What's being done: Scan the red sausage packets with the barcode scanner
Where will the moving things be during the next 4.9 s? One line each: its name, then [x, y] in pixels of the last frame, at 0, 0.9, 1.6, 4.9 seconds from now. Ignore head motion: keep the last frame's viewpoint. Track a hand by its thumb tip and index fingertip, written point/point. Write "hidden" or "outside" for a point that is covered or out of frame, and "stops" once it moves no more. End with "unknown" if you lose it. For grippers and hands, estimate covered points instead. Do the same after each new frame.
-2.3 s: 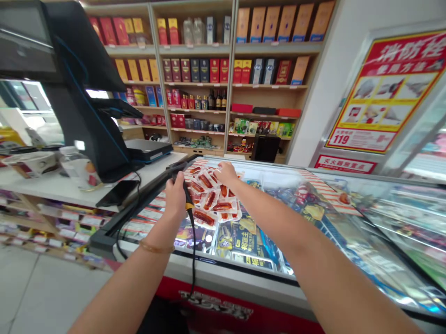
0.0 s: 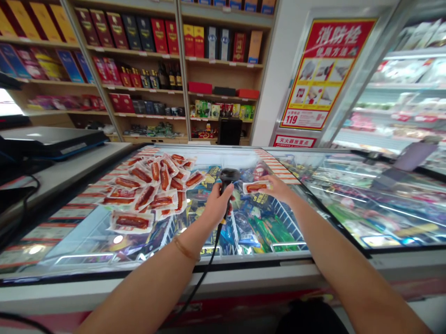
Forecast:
black handheld barcode scanner: [227, 183] [240, 184] [227, 180] [277, 188]
red sausage packet: [256, 187] [266, 170] [259, 172] hidden
red sausage packet: [132, 222] [132, 222] [132, 222] [160, 223]
left hand: [237, 183]/[228, 189] [245, 193]/[239, 196] [236, 183]/[229, 188] [160, 224]/[141, 229]
right hand: [259, 190]/[259, 182] [268, 173]/[269, 167] [261, 177]/[261, 169] [272, 199]/[273, 194]

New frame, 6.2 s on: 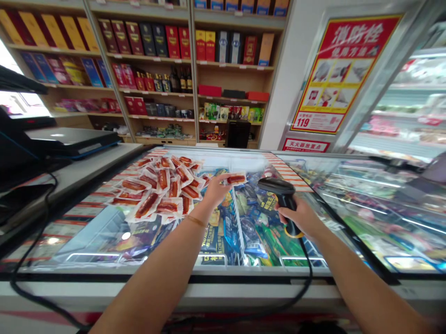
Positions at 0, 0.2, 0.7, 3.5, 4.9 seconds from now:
black handheld barcode scanner: [282, 194] [281, 194] [282, 195] [314, 189] [307, 191]
red sausage packet: hidden hidden hidden [226, 183] [245, 183]
right hand: [277, 209]/[278, 205] [276, 210]/[279, 208] [275, 210]/[278, 208] [307, 199]/[312, 199] [301, 204]/[307, 205]

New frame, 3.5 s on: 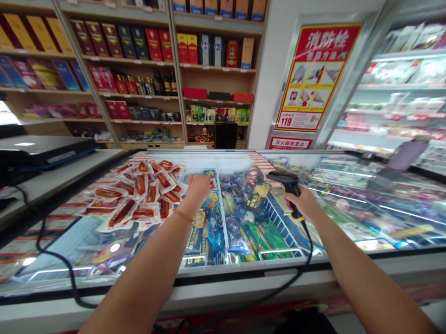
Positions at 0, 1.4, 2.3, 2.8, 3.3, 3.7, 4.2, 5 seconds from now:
black handheld barcode scanner: [289, 185] [282, 187] [257, 197] [259, 197] [310, 178] [306, 178] [296, 181] [266, 183]
red sausage packet: [208, 185] [227, 184] [227, 173] [229, 173] [256, 177] [279, 180] stops
left hand: [212, 188]/[217, 181] [217, 183]/[217, 183] [220, 174]/[220, 173] [221, 174]/[222, 174] unknown
right hand: [283, 195]/[288, 194] [277, 199]/[284, 200] [257, 214]/[259, 212] [258, 213]/[261, 211] [303, 188]/[307, 187] [300, 187]/[301, 186] [291, 192]/[294, 191] [259, 191]/[265, 190]

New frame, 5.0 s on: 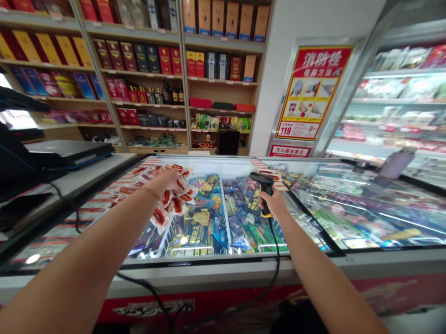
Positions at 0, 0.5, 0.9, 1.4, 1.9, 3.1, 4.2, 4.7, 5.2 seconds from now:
black handheld barcode scanner: [265, 186] [270, 184] [265, 188] [263, 188] [264, 188] [249, 197] [297, 187] [281, 186] [266, 187]
red sausage packet: [181, 183] [214, 178] [225, 186] [239, 197] [238, 198] [226, 178] [278, 174] hidden hidden
red sausage packet: hidden hidden [185, 188] [185, 188] [185, 188] [185, 188] [185, 188] [188, 182] [196, 181]
left hand: [183, 195]/[178, 177] [204, 177]/[203, 179] unknown
right hand: [259, 192]/[264, 192] [263, 193]/[269, 193] [259, 196]/[264, 197] [257, 197]/[263, 198] [258, 197]/[264, 198] [249, 212]/[252, 208] [291, 195]/[294, 194] [275, 195]/[280, 194] [260, 194]/[265, 195]

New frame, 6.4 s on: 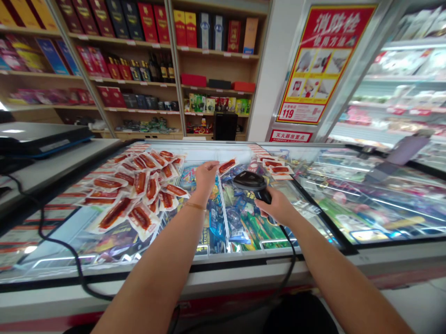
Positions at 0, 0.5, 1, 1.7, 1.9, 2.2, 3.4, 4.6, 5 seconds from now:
black handheld barcode scanner: [255, 185] [254, 187] [295, 173] [301, 172] [284, 172] [269, 178] [267, 178] [238, 187] [239, 187]
red sausage packet: [226, 167] [229, 167] [242, 170] [278, 163] hidden hidden hidden hidden hidden
red sausage packet: [176, 190] [176, 190] [176, 190] [176, 190] hidden hidden [236, 173] [226, 167] [227, 168]
left hand: [218, 166]/[219, 164] [219, 166]/[221, 164] [231, 169]/[233, 167] [251, 166]/[250, 161] [212, 176]/[214, 175] unknown
right hand: [255, 202]/[258, 199] [254, 204]/[257, 201] [286, 183]/[291, 179] [292, 181]/[296, 175] [279, 185]/[282, 177] [268, 191]/[268, 181] [263, 190]/[266, 185] [236, 201]/[239, 200] [236, 203]/[239, 199]

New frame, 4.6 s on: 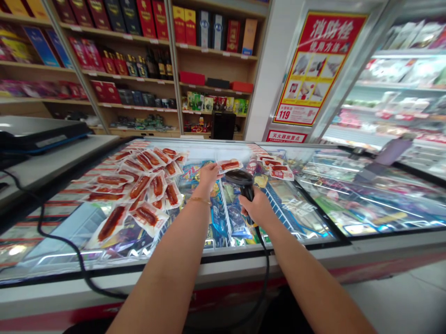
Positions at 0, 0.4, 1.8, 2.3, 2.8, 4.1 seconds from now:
black handheld barcode scanner: [242, 184] [243, 184] [263, 165] [236, 174] [242, 173] [232, 180]
red sausage packet: hidden hidden hidden [172, 167] [200, 172] [216, 167]
left hand: [222, 166]/[221, 166] [221, 167]/[221, 167] [221, 173]/[223, 174] [164, 164]/[160, 165] [189, 157]/[186, 154] [206, 167]/[206, 166]
right hand: [240, 197]/[243, 196] [241, 199]/[243, 196] [258, 176]/[262, 174] [233, 187]/[237, 186] [237, 184]/[242, 183] [230, 195]/[233, 191]

